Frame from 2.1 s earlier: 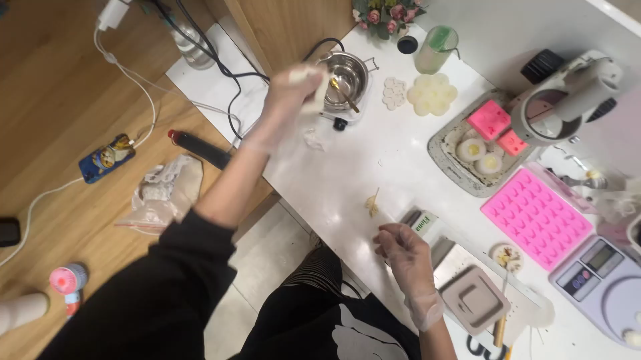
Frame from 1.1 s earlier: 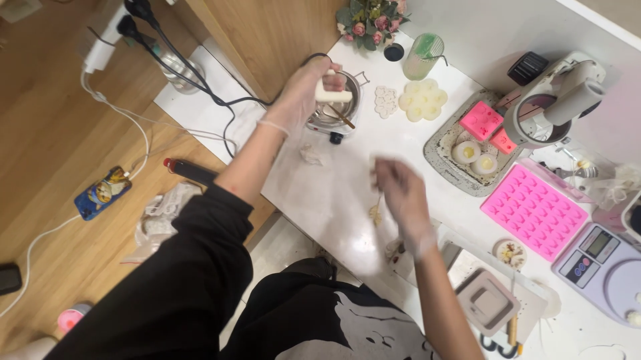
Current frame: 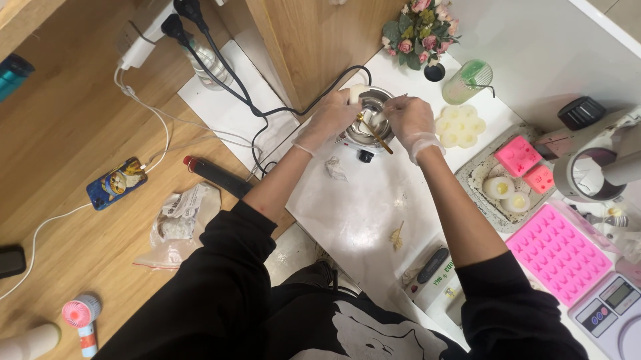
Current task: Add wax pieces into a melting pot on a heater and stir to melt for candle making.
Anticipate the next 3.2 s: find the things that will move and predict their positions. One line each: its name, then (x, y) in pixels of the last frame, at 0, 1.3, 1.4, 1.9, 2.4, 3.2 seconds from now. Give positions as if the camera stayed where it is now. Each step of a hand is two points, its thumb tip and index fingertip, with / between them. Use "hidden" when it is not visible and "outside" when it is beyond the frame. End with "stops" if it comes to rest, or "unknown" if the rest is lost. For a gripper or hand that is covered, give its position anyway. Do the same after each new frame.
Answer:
white wax slab: (357, 95) (370, 95) (377, 93) (373, 93) hidden hidden
left hand: (361, 106)/(361, 108) (381, 101)/(372, 88) (375, 88)/(374, 92) (377, 73)/(372, 98) (369, 104)/(366, 102) (261, 201)/(271, 204)
right hand: (388, 112)/(385, 104) (379, 96)/(375, 98) (384, 93)/(381, 96) (376, 104)/(371, 100) (400, 107)/(402, 113) (370, 150)/(362, 154)

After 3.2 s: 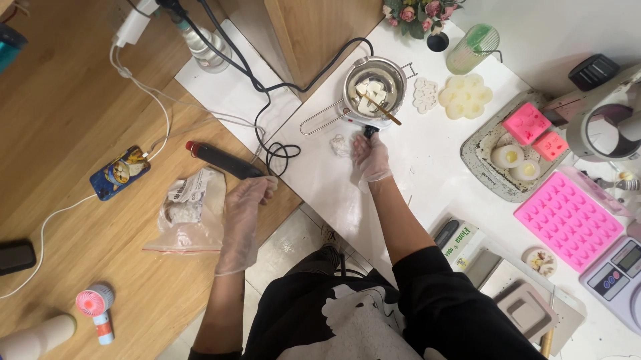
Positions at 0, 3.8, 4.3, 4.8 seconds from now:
clear zip bag of wax flakes: (190, 213) (190, 213) (190, 213) (208, 211)
left hand: (267, 181)/(276, 184) (268, 246)/(284, 245) (93, 305)/(100, 280) (161, 251)/(163, 244)

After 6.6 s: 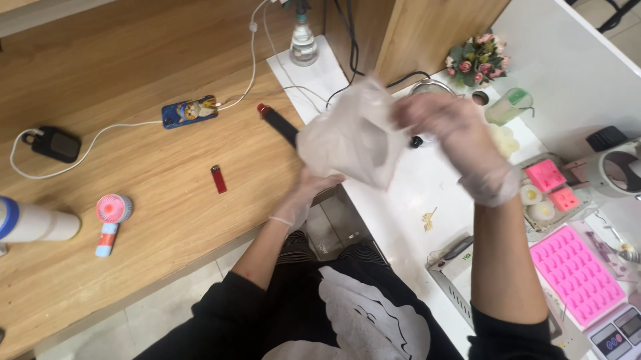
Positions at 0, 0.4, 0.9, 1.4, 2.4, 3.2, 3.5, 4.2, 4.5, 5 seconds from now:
clear zip bag of wax flakes: (351, 137) (334, 137) (339, 141) (350, 108) (389, 97) (367, 96) (365, 102) (331, 128) (327, 135) (400, 80)
gold spoon: (432, 121) (431, 122) (438, 103) (451, 52) hidden (497, 39) (460, 65) (473, 68) stops
steel melting pot: (431, 90) (431, 90) (431, 90) (431, 90) (431, 90) (431, 90) (431, 90) (417, 112) (428, 120) (447, 137)
small white electric heater: (415, 139) (415, 139) (415, 139) (415, 139) (415, 139) (415, 139) (415, 139) (404, 142) (407, 156) (411, 178)
left hand: (346, 179)/(333, 156) (331, 175)/(326, 169) (341, 172)/(334, 159) (356, 135)/(346, 106) (361, 97)/(356, 65) (364, 65)/(337, 60) (357, 74)/(334, 72) (329, 104)/(321, 100) (322, 115)/(319, 109) (368, 99)/(372, 94)
right hand: (403, 116)/(393, 115) (431, 132)/(434, 149) (442, 118)/(440, 114) (500, 78)/(501, 78) (436, 87)/(424, 91) (507, 96)/(503, 96) (457, 113)/(456, 111) (420, 147)/(419, 146) (426, 162)/(425, 160) (429, 199)/(435, 195)

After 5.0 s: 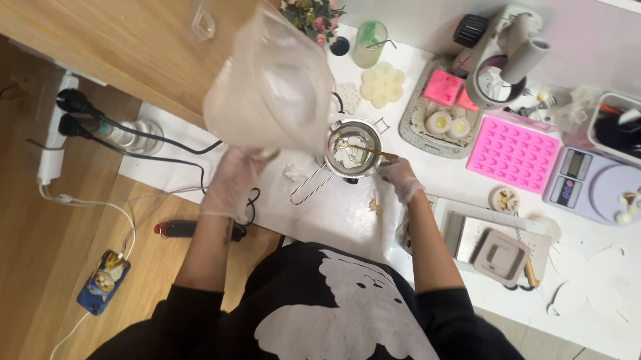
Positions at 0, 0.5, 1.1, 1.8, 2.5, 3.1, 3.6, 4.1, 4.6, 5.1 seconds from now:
white wax slab: (266, 155) hidden hidden hidden hidden (256, 186) (257, 191) (270, 184) (284, 176) (255, 181)
clear zip bag of wax flakes: (270, 90) (280, 111) (271, 141) (325, 155) (303, 154) (271, 145) (284, 144) (315, 154) (316, 146) (288, 144)
gold spoon: (372, 151) (361, 141) (371, 153) hidden hidden (382, 138) (388, 135) (387, 133) stops
left hand: (257, 154)/(256, 138) (259, 154)/(261, 137) (270, 182)/(261, 158) (296, 185)/(270, 139) (275, 189)/(259, 150) (254, 193)/(226, 173) (265, 190)/(237, 166) (284, 191)/(266, 151) (271, 168)/(267, 145) (250, 176)/(242, 151)
right hand: (379, 170)/(381, 159) (366, 145)/(367, 135) (381, 157)/(376, 152) (340, 163)/(343, 129) (349, 154)/(345, 150) (398, 135)/(394, 133) (420, 132)/(414, 129) (331, 166)/(351, 127) (340, 125)/(330, 130) (416, 125)/(410, 122)

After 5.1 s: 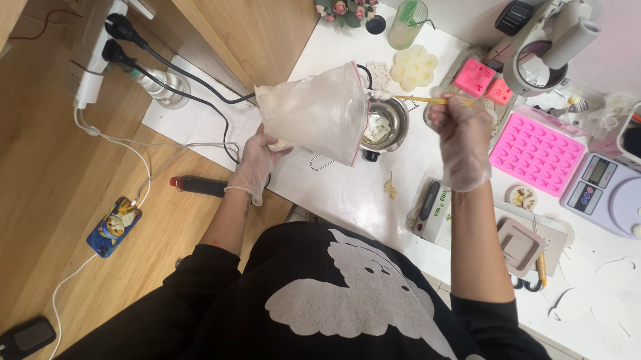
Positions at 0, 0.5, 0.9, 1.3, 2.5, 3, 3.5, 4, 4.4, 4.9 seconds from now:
clear zip bag of wax flakes: (316, 112) (311, 118) (314, 126) (335, 128) (306, 115) (328, 122) (314, 113) (332, 125) (329, 117) (335, 120)
gold spoon: (421, 99) (434, 107) (364, 126) hidden (403, 112) (392, 119) (383, 125) (393, 127) (401, 129) (395, 129)
left hand: (276, 138)/(269, 115) (277, 147)/(281, 127) (282, 141)/(287, 122) (288, 136)/(293, 103) (277, 141)/(273, 121) (284, 137)/(283, 108) (276, 135)/(273, 110) (287, 138)/(284, 111) stops
right hand: (454, 95)/(448, 93) (464, 108)/(459, 108) (374, 122)/(368, 125) (356, 128)/(386, 116) (432, 107)/(425, 106) (375, 120)/(373, 125) (400, 123)/(394, 119) (383, 124)/(380, 129) (392, 128)/(388, 123) (384, 133)/(382, 131)

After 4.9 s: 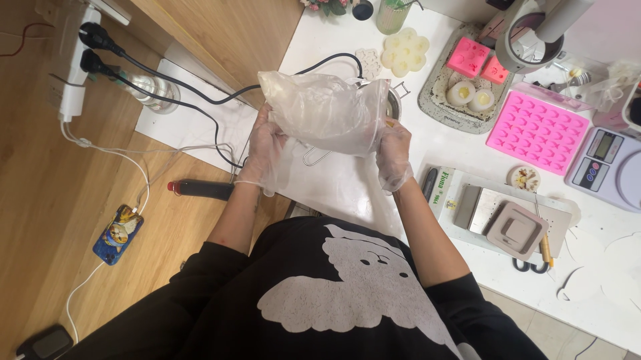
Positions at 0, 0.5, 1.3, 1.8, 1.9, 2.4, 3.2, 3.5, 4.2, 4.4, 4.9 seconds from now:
clear zip bag of wax flakes: (325, 112) (315, 104) (297, 103) (288, 109) (295, 114) (326, 121) (304, 100) (299, 105) (263, 162) (228, 179) (252, 143)
gold spoon: (387, 118) (381, 119) (408, 107) (343, 119) (347, 118) (365, 115) (391, 112) (383, 120) (375, 116) (376, 120) (379, 125)
left hand: (280, 132)/(276, 102) (275, 130)/(268, 102) (257, 126)/(249, 104) (265, 122)/(261, 102) (267, 121)/(265, 102) (280, 112)/(279, 94) (272, 132)/(262, 107) (269, 135)/(257, 111) (242, 195)/(248, 194) (229, 198)/(239, 193) (265, 185)/(268, 181)
right hand: (376, 122)/(375, 120) (382, 118)/(378, 113) (433, 108)/(427, 104) (356, 120)/(348, 116) (345, 120)/(338, 115) (357, 116)/(354, 116) (418, 113)/(411, 108) (391, 130)/(387, 121) (393, 127)/(386, 119) (391, 128)/(385, 120) (397, 130)/(391, 123)

